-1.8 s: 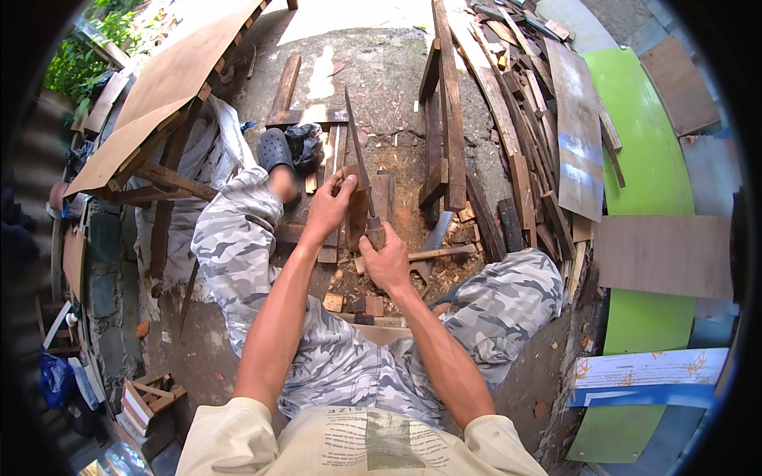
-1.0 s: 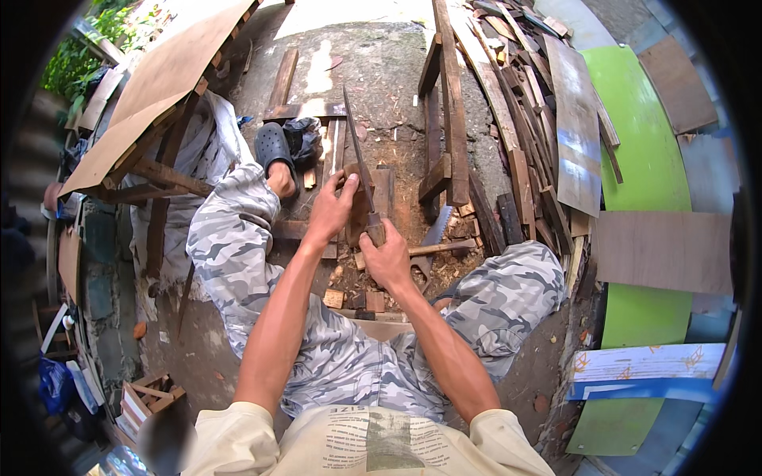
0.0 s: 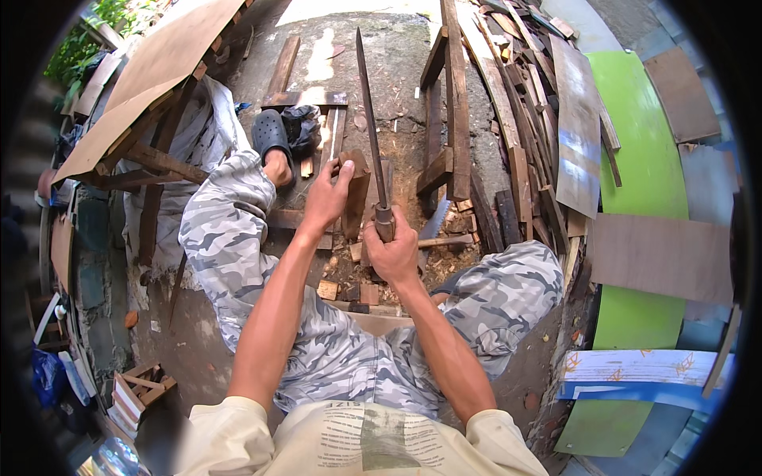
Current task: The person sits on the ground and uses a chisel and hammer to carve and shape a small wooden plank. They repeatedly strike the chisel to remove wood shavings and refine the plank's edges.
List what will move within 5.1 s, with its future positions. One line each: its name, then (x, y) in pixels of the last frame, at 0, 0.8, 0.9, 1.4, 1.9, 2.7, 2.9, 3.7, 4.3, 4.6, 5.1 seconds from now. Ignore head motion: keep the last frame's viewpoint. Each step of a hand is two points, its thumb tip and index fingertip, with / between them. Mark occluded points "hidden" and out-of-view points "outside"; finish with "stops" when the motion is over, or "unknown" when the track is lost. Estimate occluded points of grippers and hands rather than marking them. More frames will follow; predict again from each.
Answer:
long machete with wooden handle: (375, 149) (373, 149) (364, 167) (364, 166) (354, 173) (323, 207) (311, 211) (328, 189) (345, 215) (353, 202) (349, 201)
small brown wooden plank: (355, 190) (354, 190) (354, 190) (353, 192) (346, 197) (338, 208) (330, 208) (341, 194) stops
claw hammer with wooden handle: (433, 242) (433, 242) (433, 242) (433, 242) (433, 242) (433, 242) (433, 242) (422, 243) (406, 199) (359, 152) (232, 145)
left hand: (349, 163)/(338, 163) (347, 161)/(336, 162) (346, 161)/(334, 161) (346, 164)/(336, 162) (342, 172)/(333, 172) (335, 216)/(303, 203) (327, 218)/(300, 203) (330, 206)/(310, 183) (347, 219)/(323, 192) (352, 218)/(328, 190) (349, 219)/(321, 191)
right hand: (368, 226)/(373, 217) (366, 227)/(374, 216) (364, 227)/(373, 214) (366, 231)/(370, 222) (357, 242)/(364, 227) (357, 285)/(367, 258) (409, 236)/(415, 232) (436, 262)/(439, 260) (433, 235)/(440, 224) (437, 209)/(445, 187) (407, 219)/(411, 191)

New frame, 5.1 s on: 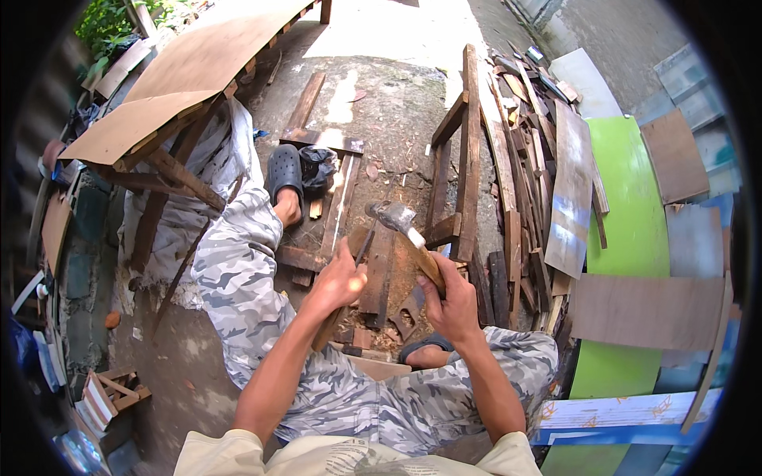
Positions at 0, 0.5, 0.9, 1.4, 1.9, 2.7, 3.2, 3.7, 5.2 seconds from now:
long machete with wooden handle: (362, 252) (353, 255) (361, 263) (375, 266) (369, 264) (367, 266) (370, 265) (364, 261) (351, 257)
small brown wooden plank: (357, 244) (351, 244) (356, 251) (368, 260) (363, 259) (361, 259) (361, 257) (356, 252) (347, 250)
claw hammer with wooden handle: (419, 253) (534, 260) (542, 266) (491, 250) (489, 257) (497, 266) (587, 322) (594, 365) (558, 320)
left hand: (361, 269)/(336, 238) (359, 267)/(331, 240) (363, 275)/(337, 247) (375, 287)/(346, 258) (374, 283)/(341, 256) (372, 284)/(339, 259) (373, 281)/(339, 258) (367, 276)/(333, 256) (354, 273)/(332, 244)
right hand: (421, 279)/(428, 254) (417, 271)/(424, 248) (414, 272)/(422, 254) (382, 264)/(392, 255) (374, 268)/(384, 254) (378, 266)/(384, 260) (428, 275)/(432, 273) (406, 292)/(414, 283) (401, 290)/(413, 285)

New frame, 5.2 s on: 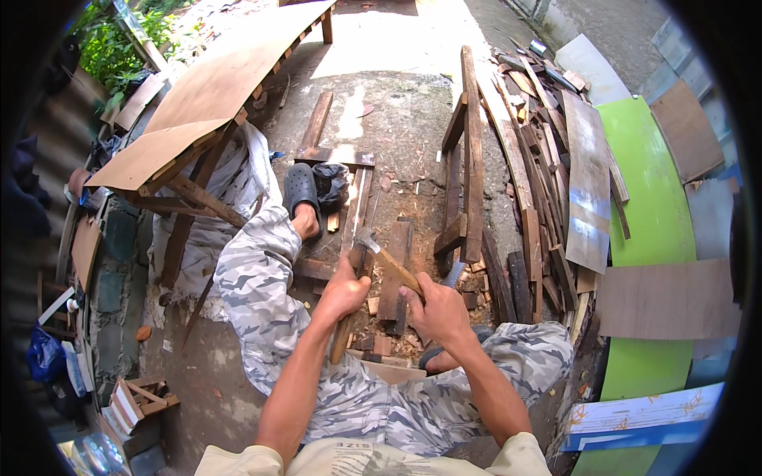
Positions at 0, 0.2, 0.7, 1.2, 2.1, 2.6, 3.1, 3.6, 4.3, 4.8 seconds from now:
long machete with wooden handle: (361, 264) (362, 264) (368, 265) (384, 262) (391, 263) (390, 263) (394, 267) (392, 268) (394, 273) (394, 275)
small brown wooden plank: (356, 257) (358, 255) (364, 253) (376, 258) (381, 260) (380, 262) (383, 264) (383, 264) (385, 270) (385, 270)
claw hammer with wooden handle: (394, 267) (405, 264) (413, 265) (417, 276) (456, 275) (452, 286) (466, 304) (455, 304) (445, 290) (431, 288)
left hand: (363, 279)/(343, 253) (366, 282)/(344, 254) (373, 284)/(349, 252) (384, 287)/(359, 253) (387, 291)/(364, 256) (387, 292)/(364, 257) (388, 292)/(367, 258) (384, 292)/(368, 257) (388, 296)/(374, 261) (388, 297)/(375, 262)
right hand: (403, 291)/(416, 286) (404, 291)/(416, 287) (409, 291)/(420, 287) (426, 299)/(438, 299) (431, 301)/(442, 302) (430, 308)/(439, 307) (430, 315)/(439, 314) (425, 318)/(434, 316) (439, 313)/(447, 317) (425, 314)/(437, 318)

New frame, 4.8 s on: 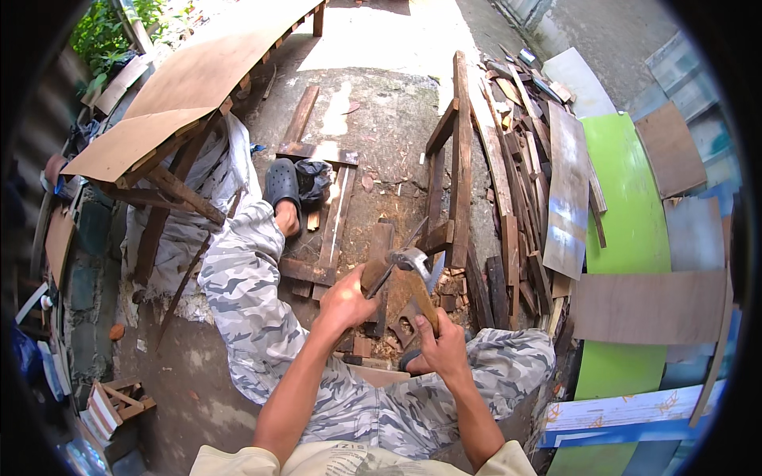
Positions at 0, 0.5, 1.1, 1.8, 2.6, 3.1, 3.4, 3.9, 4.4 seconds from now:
long machete with wooden handle: (381, 278) (375, 288) (355, 245) (365, 254) (372, 252) (370, 252) (368, 253) (370, 256) (362, 259)
small brown wooden plank: (373, 274) (366, 279) (357, 256) (359, 251) (362, 254) (360, 254) (357, 257) stops
claw hammer with wooden handle: (420, 293) (398, 257) (442, 266) (438, 253) (474, 258) (467, 259) (412, 264) stops
left hand: (376, 301)/(362, 265) (374, 317)/(344, 289) (344, 285)/(323, 282) (352, 294)/(333, 293) (358, 298)/(338, 299) (355, 299)/(340, 295) (351, 299)/(339, 297) (355, 302)/(341, 299) (351, 302)/(333, 307)
right hand: (416, 319)/(426, 323) (382, 286)/(394, 283) (422, 292)/(427, 296) (432, 291)/(435, 290) (432, 291)/(434, 288) (432, 296)/(433, 294) (413, 294)/(422, 297) (405, 297)/(419, 301) (411, 296)/(425, 302)

